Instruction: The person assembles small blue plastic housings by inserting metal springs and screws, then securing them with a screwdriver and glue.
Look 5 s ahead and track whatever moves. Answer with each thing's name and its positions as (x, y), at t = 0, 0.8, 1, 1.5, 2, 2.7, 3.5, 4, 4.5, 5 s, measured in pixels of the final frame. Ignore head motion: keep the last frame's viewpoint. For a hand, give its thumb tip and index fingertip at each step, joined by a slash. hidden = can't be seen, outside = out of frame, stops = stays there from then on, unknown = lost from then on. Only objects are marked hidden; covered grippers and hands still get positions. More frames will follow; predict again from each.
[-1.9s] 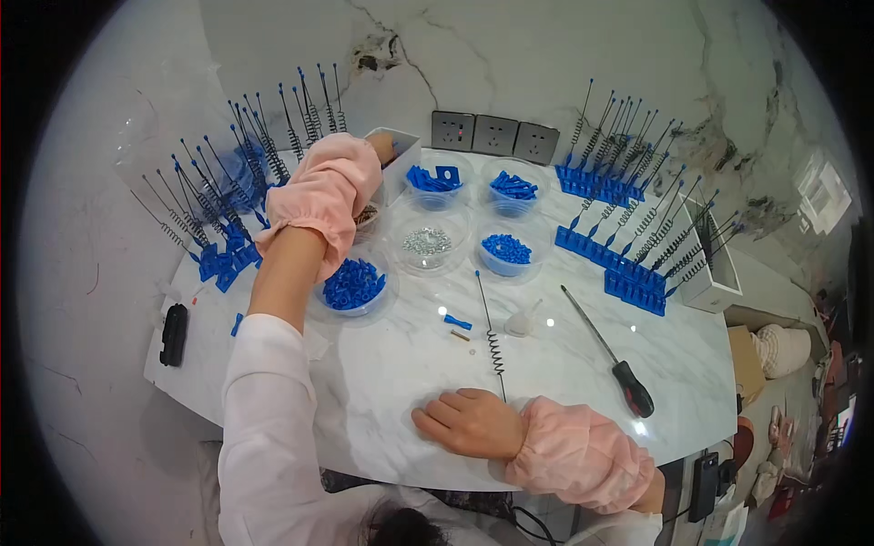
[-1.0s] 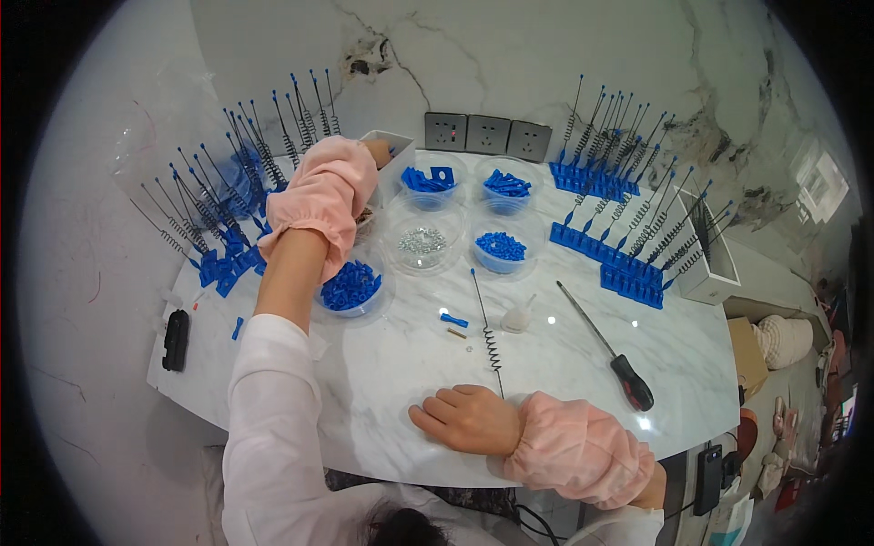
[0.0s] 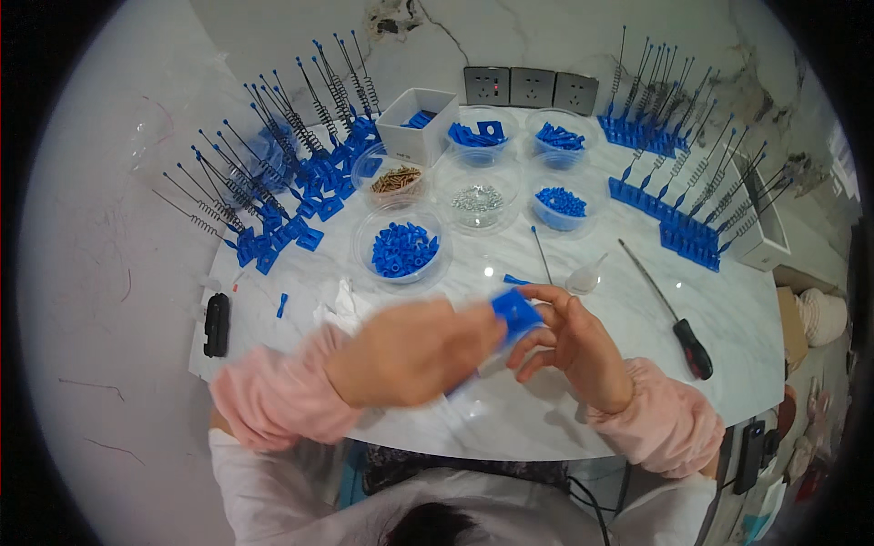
blue plastic plate with round hole: hidden (459, 482) (470, 484) (475, 385) (498, 398) (511, 371) (506, 368) (506, 365) (509, 365) (514, 371)
blue slotted plastic bracket: (513, 315) (510, 353) (511, 358) (501, 361) (485, 365) (482, 343) stops
translucent glue bottle: (584, 278) (584, 278) (584, 278) (584, 278) (584, 278) (584, 278) (584, 278) (594, 283) (582, 308) (576, 325)
left hand: (461, 343)/(492, 316) (450, 436)/(412, 435) (459, 447)/(414, 445) (500, 417)/(491, 326) (492, 427)/(500, 331) (489, 405)/(490, 342) (484, 396)/(485, 349) (483, 394)/(486, 344) (492, 400)/(494, 346) (498, 406)/(502, 353)
right hand: (554, 309)/(518, 303) (523, 351)/(512, 330) (524, 355)/(515, 339) (518, 363)/(512, 338) (530, 409)/(515, 411) (529, 378)/(526, 343) (621, 322)/(642, 281) (583, 300)/(586, 269) (592, 319)/(575, 289) (594, 338)/(567, 314)

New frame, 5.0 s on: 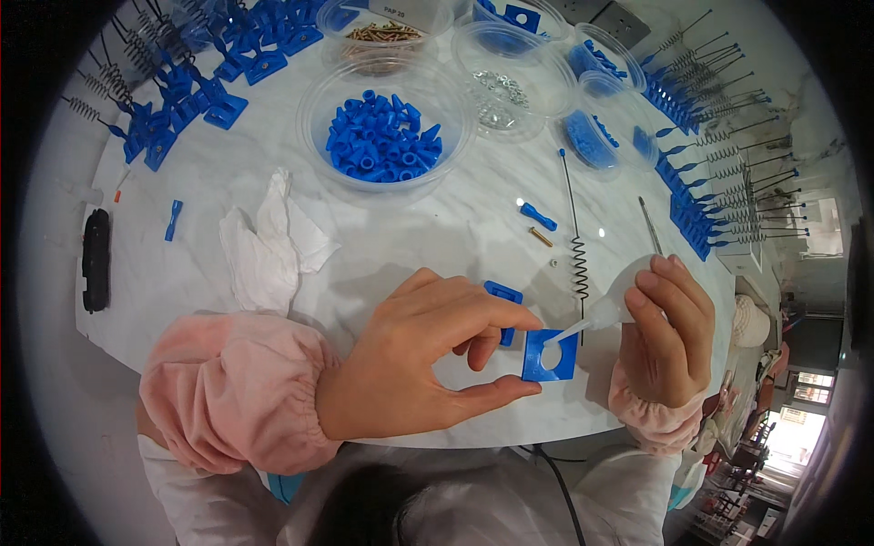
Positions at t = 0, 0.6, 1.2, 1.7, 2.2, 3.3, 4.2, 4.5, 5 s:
translucent glue bottle: (623, 302) (649, 309) (647, 313) (644, 323) (649, 344) (641, 309) (659, 312) (666, 315) (657, 318)
right hand: (634, 319)/(626, 291) (636, 335)/(633, 318) (619, 339)/(630, 328) (621, 345)/(637, 332) (616, 355)/(627, 361) (642, 334)/(637, 312) (648, 332)/(650, 315) (656, 330)/(659, 312) (648, 343)/(649, 324)

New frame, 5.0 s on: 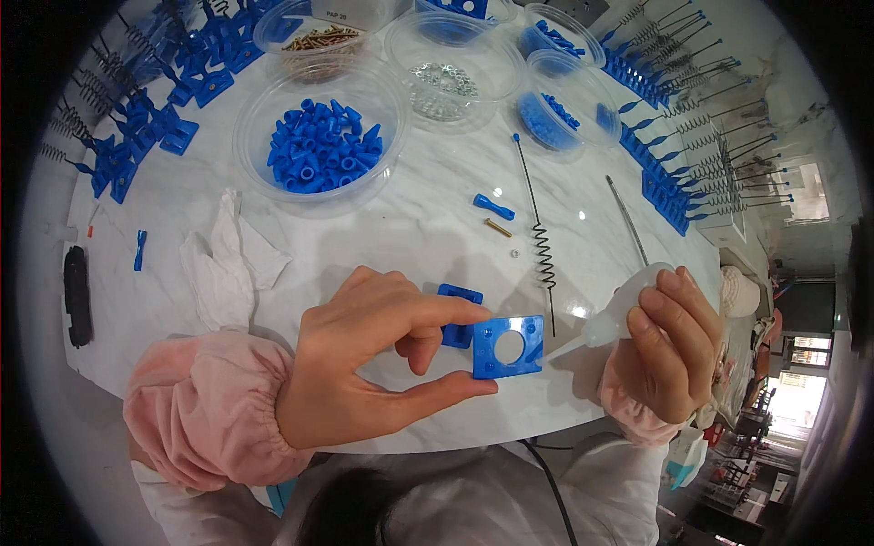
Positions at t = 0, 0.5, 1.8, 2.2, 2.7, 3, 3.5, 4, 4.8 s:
blue plastic plate with round hole: (508, 347) (508, 346) (539, 398) (542, 416) (555, 379) (533, 380) (526, 391) (504, 391) (480, 375)
blue slotted plastic bracket: (459, 311) (459, 311) (459, 311) (459, 311) (459, 311) (479, 354) (487, 387) (486, 374) (487, 378)
translucent glue bottle: (628, 304) (630, 302) (579, 215) stops
left hand: (471, 389)/(487, 318) (470, 388)/(487, 316) (500, 429)/(521, 374) (509, 449)/(533, 403) (430, 362)/(467, 281) (453, 383)/(496, 313) (458, 415)/(478, 308) (438, 387)/(472, 336) (430, 383)/(468, 336)
right hand: (623, 331)/(621, 311) (625, 325)/(628, 306) (521, 425)/(550, 335) (522, 451)/(543, 369) (573, 407)/(544, 336) (559, 409)/(523, 331) (548, 417)/(513, 342) (493, 417)/(534, 361) (484, 407)/(516, 355)

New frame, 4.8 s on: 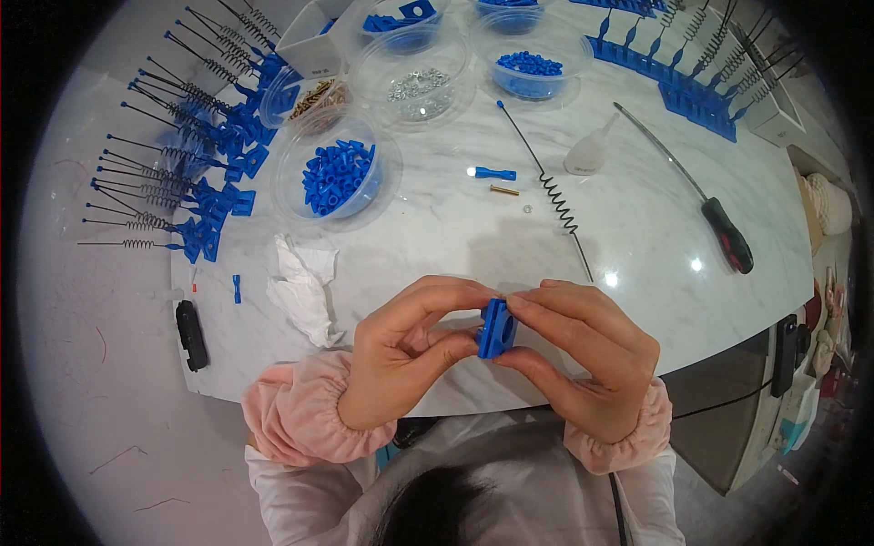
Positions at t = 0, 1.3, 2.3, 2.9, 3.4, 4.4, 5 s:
blue plastic plate with round hole: (501, 329) (496, 331) (492, 338) (471, 326) (480, 322) (517, 332) (494, 258)
blue slotted plastic bracket: (489, 328) (484, 331) (477, 336) (471, 327) (481, 323) (513, 333) (495, 258)
left hand: (467, 345)/(484, 294) (464, 346)/(480, 298) (463, 347)/(478, 302) (461, 340)/(457, 289) (467, 347)/(463, 282) (489, 350)/(500, 280) (370, 319)/(329, 287)

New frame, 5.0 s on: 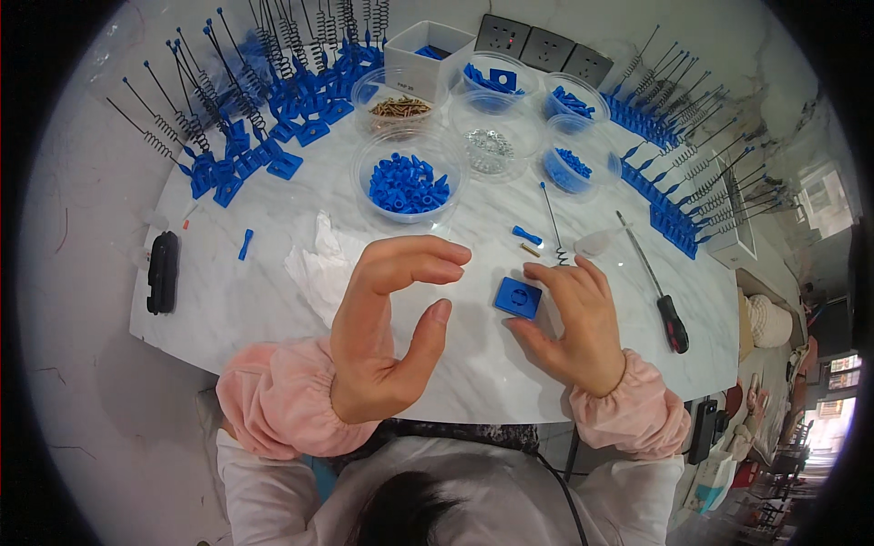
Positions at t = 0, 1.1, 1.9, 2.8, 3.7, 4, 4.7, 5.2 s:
blue plastic plate with round hole: (518, 298) (516, 299) (516, 299) (516, 299) (519, 296) (518, 302) (544, 293) (527, 320)
blue slotted plastic bracket: (518, 298) (516, 299) (516, 299) (516, 299) (511, 296) (514, 302) (535, 297) (526, 307)
translucent glue bottle: (595, 242) (594, 244) (604, 224) stops
blue plastic connector stem: (527, 235) (527, 235) hidden (460, 259) (447, 262) stops
brass screw: (530, 250) (530, 250) hidden (474, 274) (466, 280) (466, 280) hidden hidden
left hand: (435, 313)/(448, 271) (457, 344)/(490, 305) (496, 257)/(504, 251) (448, 288)/(462, 270) (531, 417)/(568, 390) (498, 441)/(535, 435) (498, 334)/(504, 266) (515, 345)/(518, 270)
right hand: (527, 317)/(533, 268) (590, 260)/(605, 236) (616, 272)/(597, 249) (556, 297)/(560, 269) (526, 329)/(525, 268) (521, 336)/(518, 273) (539, 332)/(536, 269) (529, 352)/(535, 281)

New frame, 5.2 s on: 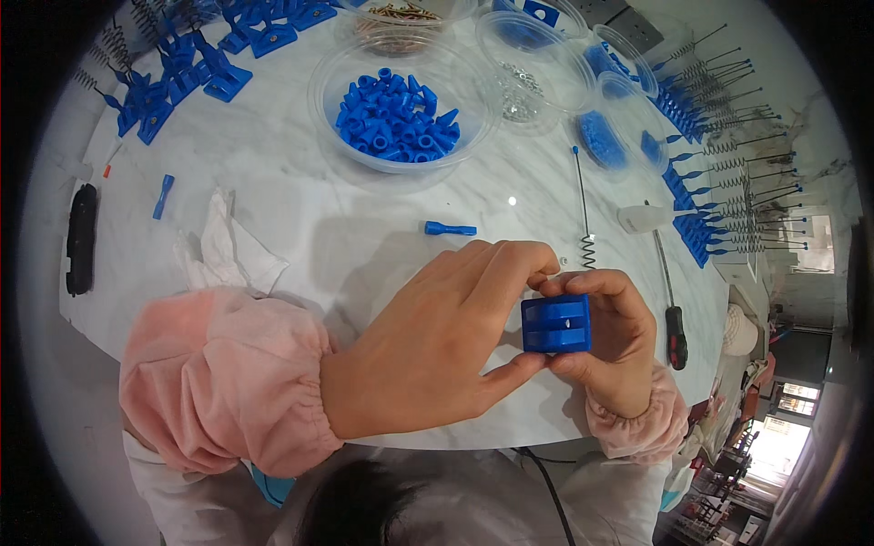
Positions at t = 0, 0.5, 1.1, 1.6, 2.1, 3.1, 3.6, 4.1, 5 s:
blue plastic plate with round hole: (556, 343) (541, 341) (533, 352) (527, 334) (532, 352) stops
blue slotted plastic bracket: (554, 322) (541, 332) (537, 341) (537, 330) (535, 339) (527, 341) stops
blue plastic connector stem: (451, 228) (451, 228) (451, 228) (451, 228) (451, 228) (451, 228) (448, 228) (574, 323) (591, 326)
left hand: (524, 361)/(552, 269) (489, 349)/(536, 292) (475, 296)/(501, 249) (433, 291)/(454, 262) (500, 344)/(520, 325) (491, 366)/(519, 337) (482, 352)/(517, 331) (479, 354)/(510, 331) (482, 343)/(516, 318)
right hand: (543, 375)/(565, 284) (540, 360)/(558, 303) (568, 353)/(544, 328) (566, 354)/(559, 309) (540, 362)/(541, 306) (553, 343)/(567, 286) (483, 253)/(463, 224) (572, 339)/(570, 289) (586, 327)/(589, 290)

